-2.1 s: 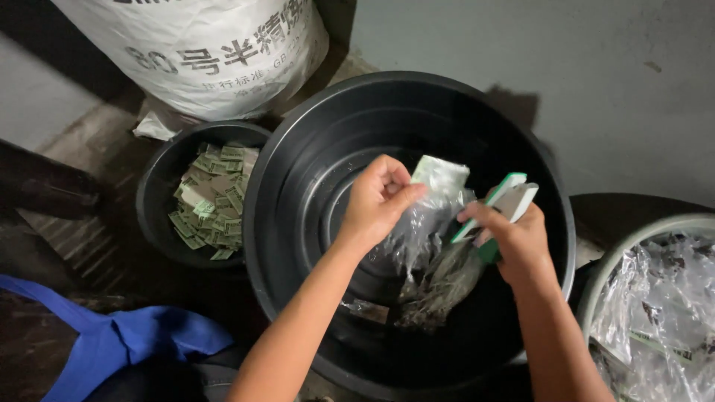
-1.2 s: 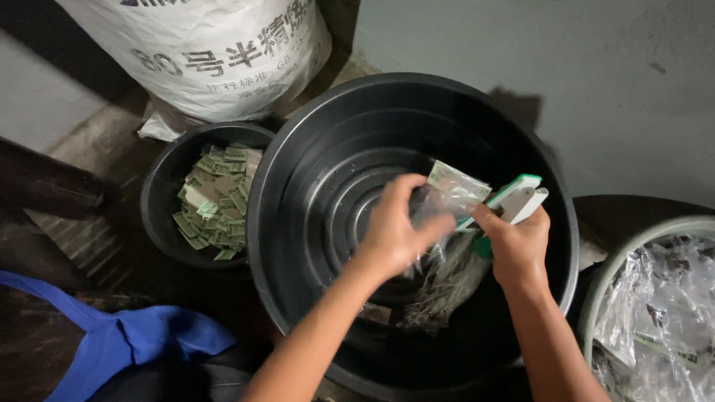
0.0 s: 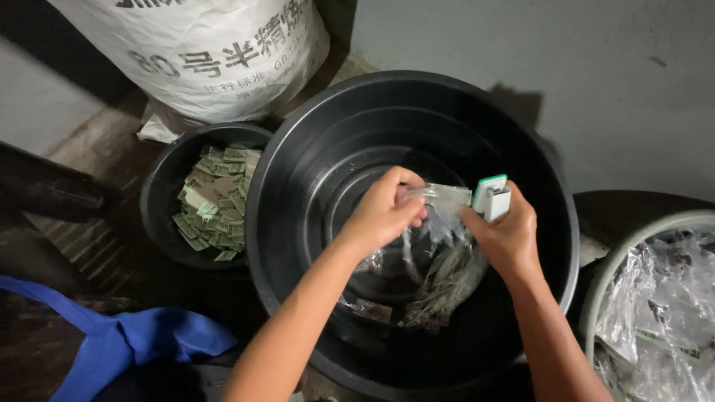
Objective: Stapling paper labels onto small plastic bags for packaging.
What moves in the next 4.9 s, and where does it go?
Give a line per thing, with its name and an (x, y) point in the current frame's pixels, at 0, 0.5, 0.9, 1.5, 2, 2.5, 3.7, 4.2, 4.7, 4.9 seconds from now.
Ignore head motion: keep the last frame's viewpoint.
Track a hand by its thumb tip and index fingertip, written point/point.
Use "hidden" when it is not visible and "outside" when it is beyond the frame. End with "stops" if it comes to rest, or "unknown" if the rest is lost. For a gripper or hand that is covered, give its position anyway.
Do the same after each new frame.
green and white stapler: (492, 199) (478, 203) (478, 202) (485, 206) (540, 225) hidden hidden hidden (538, 244) (525, 237)
clear plastic bags with stapled label: (436, 214) (432, 213) (434, 218) (432, 242) (472, 287) hidden hidden hidden hidden hidden
green paper label: hidden hidden hidden hidden hidden hidden hidden hidden (191, 188) (170, 183)
small stack of green paper labels: hidden hidden hidden hidden hidden hidden hidden hidden (194, 191) (176, 187)
left hand: (424, 210)/(425, 190) (433, 218)/(426, 176) (422, 219)/(420, 191) (431, 226)/(438, 189) (463, 309)/(459, 298) (404, 320)/(412, 310) (241, 213)/(226, 214) (199, 200)/(203, 197) (170, 191)/(175, 189) (148, 195)/(151, 190)
right hand: (462, 211)/(485, 201) (447, 213)/(473, 204) (456, 215)/(476, 205) (456, 216)/(471, 213) (518, 244)/(543, 237) outside unknown

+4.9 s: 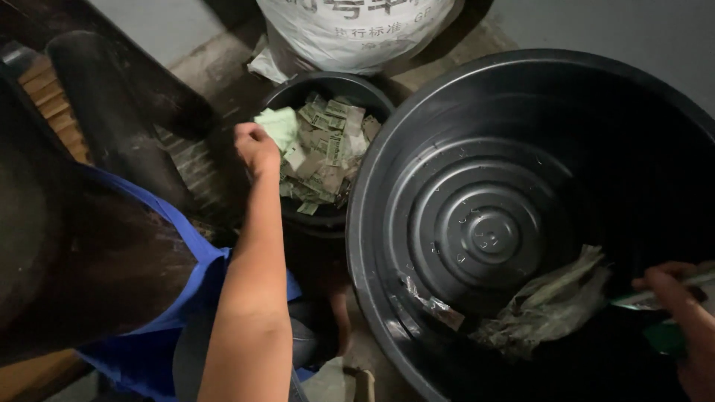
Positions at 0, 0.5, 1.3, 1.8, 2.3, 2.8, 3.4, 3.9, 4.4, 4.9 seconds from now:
green and white stapler: (670, 301) (693, 291) outside (657, 275) (632, 255) (606, 263) outside outside outside outside
bunch of clear plastic bags: (547, 304) (547, 304) (588, 303) (525, 209) (577, 259) stops
green paper label: (277, 125) (579, 284) outside (581, 276) (513, 268) (556, 276) (661, 226) (639, 219) (703, 245) outside
small stack of green paper labels: (279, 130) (581, 292) outside (575, 263) (515, 274) stops
small clear plastic bag: hidden hidden hidden hidden hidden hidden (478, 199) (620, 151) outside (667, 309)
left hand: (256, 132)/(259, 128) (607, 263)/(631, 245) (536, 322)/(545, 299) (475, 241)/(456, 191) (495, 266)/(500, 256) (539, 259)/(544, 261) (482, 211)/(476, 193) (599, 155)/(590, 152) outside (698, 253)/outside
right hand: (644, 324)/(648, 273) (617, 298)/(638, 257) outside (617, 272)/(645, 274) (596, 265)/(629, 261) (572, 280)/(594, 256) (685, 250)/outside (670, 245)/(713, 253) outside outside

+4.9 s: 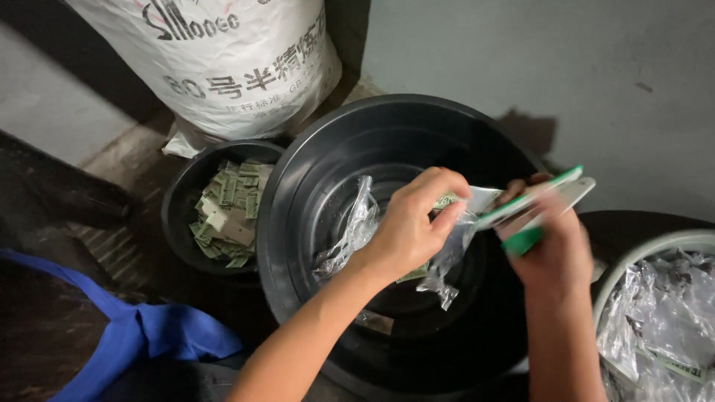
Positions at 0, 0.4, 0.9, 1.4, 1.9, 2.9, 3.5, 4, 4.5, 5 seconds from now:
green and white stapler: (538, 205) (521, 210) (521, 198) (552, 197) (501, 200) (549, 204) (528, 199) (540, 200) (525, 203) (507, 201)
bunch of clear plastic bags: (351, 232) (351, 232) (351, 232) (351, 232) (351, 232) (351, 232) (351, 232) (360, 228) (381, 182) (464, 189)
green paper label: (464, 201) (465, 230) (454, 200) (496, 184) (460, 204) (457, 211) (443, 218) (482, 186) (471, 192) (471, 190)
small clear plastic bag: (452, 246) (460, 251) (438, 239) (477, 222) (456, 236) (451, 257) (439, 268) (462, 209) (462, 223) (452, 238)
small clear plastic bag: hidden hidden hidden (381, 228) (442, 165) (430, 261) (424, 265) (460, 206) (459, 220) (452, 233)
left hand: (457, 204)/(465, 201) (463, 235)/(462, 228) (450, 204)/(448, 199) (375, 237)/(381, 231) (440, 190)/(433, 178) (445, 218)/(445, 204) (431, 222)/(428, 219) (367, 188)/(362, 183) (411, 194)/(391, 177) (459, 208)/(453, 186)
right hand: (536, 196)/(532, 181) (525, 186)/(520, 211) (486, 193)/(482, 182) (517, 190)/(534, 186) (472, 209)/(498, 200) (521, 187)/(533, 186) (503, 183)/(502, 190) (504, 196)/(522, 193) (491, 202)/(510, 205) (470, 207)/(498, 191)

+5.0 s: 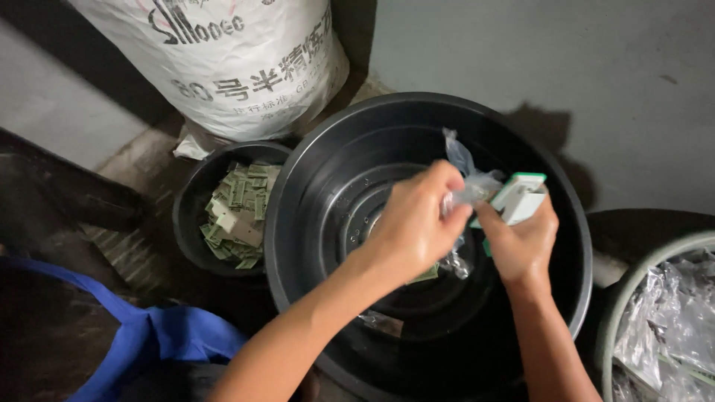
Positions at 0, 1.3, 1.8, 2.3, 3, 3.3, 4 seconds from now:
green and white stapler: (516, 201) (539, 202) (530, 201) (516, 205) (505, 217) (508, 215) (478, 220)
bunch of clear plastic bags: (464, 195) (455, 255) (451, 273) (463, 288) (442, 250) (450, 231) (413, 238)
green paper label: (478, 190) (479, 229) (461, 228) (472, 237) (450, 208) (451, 201) (447, 224)
small clear plastic bag: (458, 240) (457, 261) (452, 275) (464, 290) (444, 253) (451, 233) (415, 240)
small clear plastic bag: (458, 234) (454, 261) (448, 275) (461, 290) (442, 253) (450, 231) (412, 238)
left hand: (464, 209)/(458, 187) (476, 229)/(478, 216) (459, 235)/(453, 226) (473, 245)/(463, 239) (444, 220)/(419, 207) (467, 239)/(422, 187) (407, 180)/(409, 162)
right hand: (478, 207)/(507, 191) (537, 189)/(532, 201) (526, 176)/(522, 195) (507, 183)/(510, 199) (467, 223)/(486, 212) (467, 221)/(490, 213) (446, 233)/(464, 223)

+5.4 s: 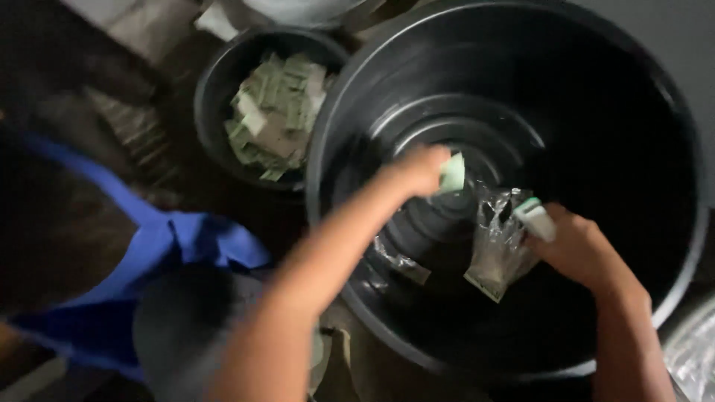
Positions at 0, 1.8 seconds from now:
green and white stapler: (534, 219) (484, 308)
bunch of clear plastic bags: (497, 243) (201, 94)
green paper label: (485, 285) (237, 134)
small clear plastic bag: (497, 243) (201, 94)
small clear plastic bag: (497, 243) (201, 94)
left hand: (435, 183)/(444, 172) outside
right hand: (528, 243)/(539, 223) (472, 322)/(494, 309)

